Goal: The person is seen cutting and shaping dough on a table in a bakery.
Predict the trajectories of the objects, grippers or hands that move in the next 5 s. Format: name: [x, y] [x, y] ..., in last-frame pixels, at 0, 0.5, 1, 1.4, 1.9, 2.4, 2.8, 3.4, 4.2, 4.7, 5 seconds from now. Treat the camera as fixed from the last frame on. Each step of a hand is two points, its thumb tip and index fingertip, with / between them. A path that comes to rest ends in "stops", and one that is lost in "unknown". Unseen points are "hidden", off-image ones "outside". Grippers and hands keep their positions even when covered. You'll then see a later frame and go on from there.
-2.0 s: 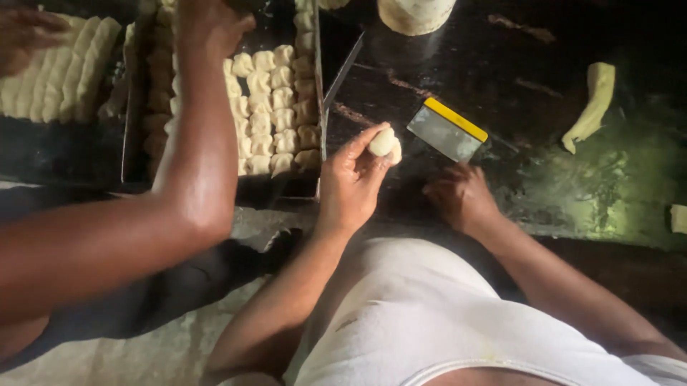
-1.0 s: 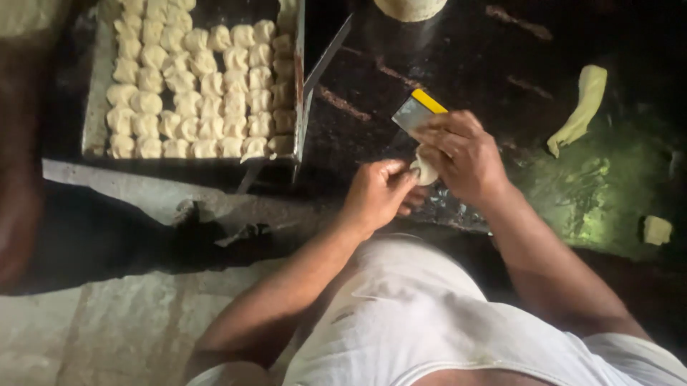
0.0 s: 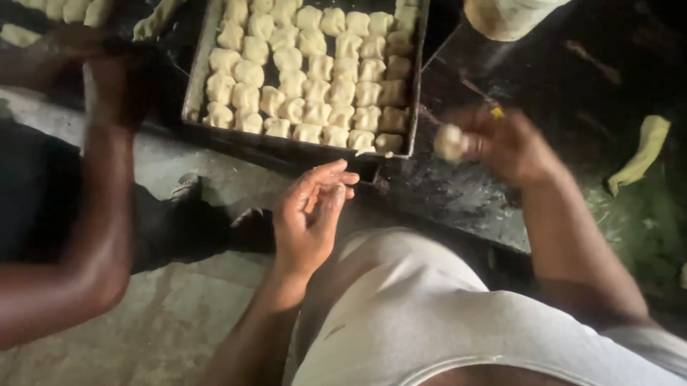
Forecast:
small dough piece: [450, 143] [373, 6] stops
small dough piece: [684, 276] [684, 276] [684, 276] [684, 276] [684, 276] [647, 257] [471, 190] [452, 184] [469, 179] [509, 182] [495, 191]
left hand: [341, 190]/[341, 164] [273, 218]/[273, 200] [266, 220]/[267, 202] [283, 216]/[277, 188] [338, 183]/[342, 158] [467, 215]/[477, 197] [468, 193]/[473, 186] [451, 187]/[460, 171] [481, 180]/[495, 176] [530, 191]/[525, 183] [516, 196]/[505, 192]
right hand: [456, 145]/[448, 126] outside [392, 29]/[389, 19] [382, 25]/[371, 21] [505, 138]/[495, 123] [615, 279]/[642, 259] [543, 185]/[550, 177] [511, 203]/[503, 198] [479, 199]/[496, 181] [549, 183]/[537, 165] [528, 189]/[549, 178]

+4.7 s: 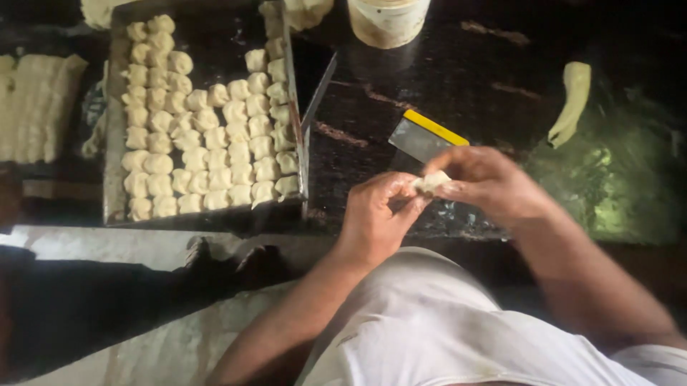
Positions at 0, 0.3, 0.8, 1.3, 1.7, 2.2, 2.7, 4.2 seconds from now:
small dough piece: [432, 183] [429, 192] [415, 190] [403, 184] [392, 172] [248, 58] [255, 71] hidden
left hand: [428, 196]/[419, 190] [432, 199]/[424, 196] [415, 200]/[423, 193] [330, 203]/[300, 154] [213, 255]/[195, 223] [213, 270]/[205, 248] [241, 272]/[239, 254] [231, 189]/[177, 173]
right hand: [447, 183]/[433, 168] [429, 193]/[441, 180] [424, 185]/[416, 172] [409, 169]/[402, 153] [392, 160]/[391, 161] [249, 60]/[247, 52] [265, 69]/[267, 61] [452, 150]/[454, 116]

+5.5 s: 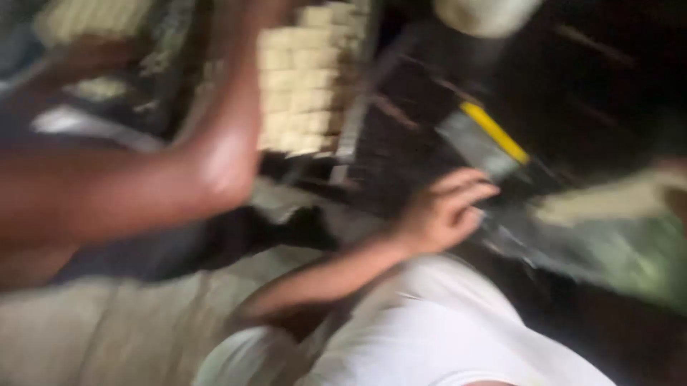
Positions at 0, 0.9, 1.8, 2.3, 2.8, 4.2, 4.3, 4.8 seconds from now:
dough scraper with yellow handle: [483, 142] [483, 142] [483, 142] [456, 151] [558, 200] hidden hidden [671, 235]
long dough strip: hidden [570, 208] [548, 211] [549, 216] [528, 217] hidden hidden hidden
small dough piece: hidden hidden hidden hidden hidden [501, 223] [493, 218] [459, 206]
left hand: [476, 212]/[490, 189] [451, 209]/[460, 191] [405, 215]/[412, 197] [437, 228]/[442, 216] [486, 234]/[490, 210] [490, 228]/[488, 211] [486, 221]/[486, 204] [453, 204]/[458, 190]

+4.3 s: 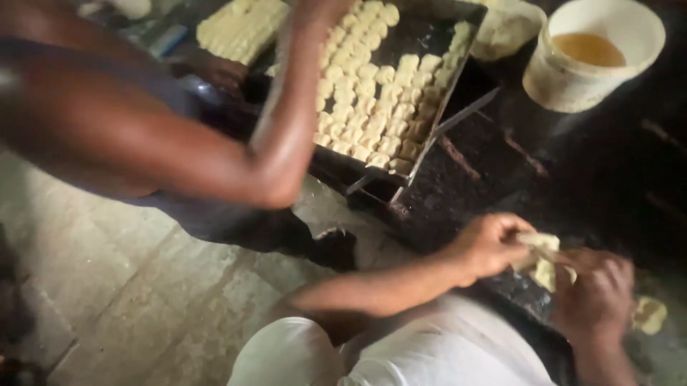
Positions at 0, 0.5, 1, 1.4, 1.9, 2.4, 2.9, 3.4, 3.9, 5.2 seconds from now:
small dough piece: [540, 249] [506, 229] [520, 238] [494, 239] [525, 227] [531, 230] [515, 230] [470, 231] [409, 65] hidden
tiny dough scrap: hidden hidden hidden [549, 249] [527, 196] stops
left hand: [532, 250]/[534, 235] [500, 225]/[507, 213] [504, 242]/[500, 227] [488, 235]/[485, 240] [511, 238]/[509, 230] [530, 228]/[538, 225] [510, 212]/[497, 165] [362, 200]/[368, 167] [305, 191]/[308, 168] [315, 187]/[327, 163]
right hand: [553, 258]/[566, 248] [521, 242]/[520, 234] [539, 246]/[539, 237] [549, 274]/[559, 270] [535, 238]/[532, 214] [550, 255]/[552, 245] [522, 231]/[520, 216] [483, 237]/[477, 220] [412, 71]/[413, 50] unknown

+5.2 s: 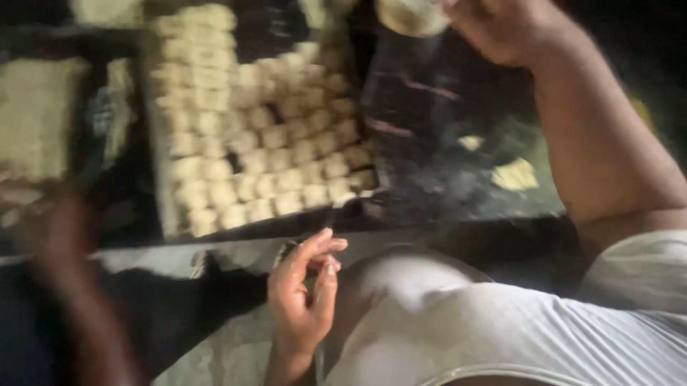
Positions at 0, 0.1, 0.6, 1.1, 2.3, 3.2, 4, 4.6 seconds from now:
small dough piece: hidden hidden hidden [560, 176] [512, 155] [495, 171] [498, 162] [466, 168]
left hand: [329, 265]/[326, 232] [363, 255]/[365, 222] [480, 207]/[487, 186] [528, 198]/[522, 179] [549, 166]/[547, 152] [527, 175]/[523, 174] [533, 166]/[527, 158] [503, 179]/[461, 134]

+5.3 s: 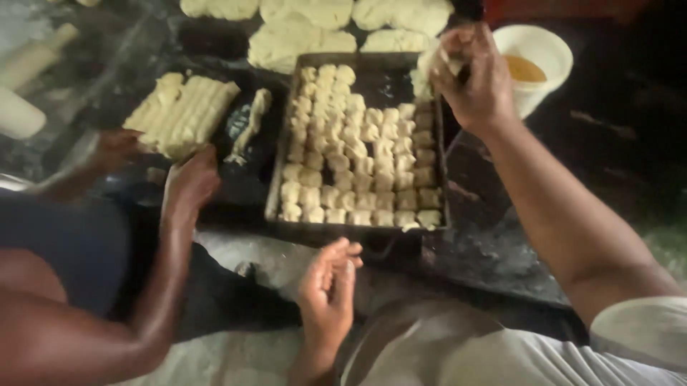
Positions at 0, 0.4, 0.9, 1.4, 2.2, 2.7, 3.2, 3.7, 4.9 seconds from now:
dough scraper with yellow handle: outside outside outside outside outside outside [662, 217] outside [483, 239]
small dough piece: [440, 64] [404, 82] [404, 82] hidden hidden hidden hidden hidden hidden
flat dough scrap: [566, 255] [566, 255] [566, 255] [566, 255] [565, 250] [508, 231] outside hidden hidden
tiny dough scrap: [527, 203] [527, 203] [527, 203] [527, 203] [527, 203] [517, 222] hidden hidden hidden
left hand: [346, 262]/[342, 240] [333, 265]/[330, 249] [340, 265]/[343, 258] [388, 261]/[392, 254] [526, 259]/[525, 253] [487, 268]/[489, 259] [474, 258]/[475, 245] [469, 267]/[469, 252] [509, 254]/[517, 242]
right hand: [432, 80]/[436, 59] [415, 58]/[410, 58] [407, 88]/[390, 73] [499, 70]/[505, 65] [593, 232]/[574, 241] [548, 231]/[530, 219] [647, 232]/outside outside [532, 233]/[527, 228]

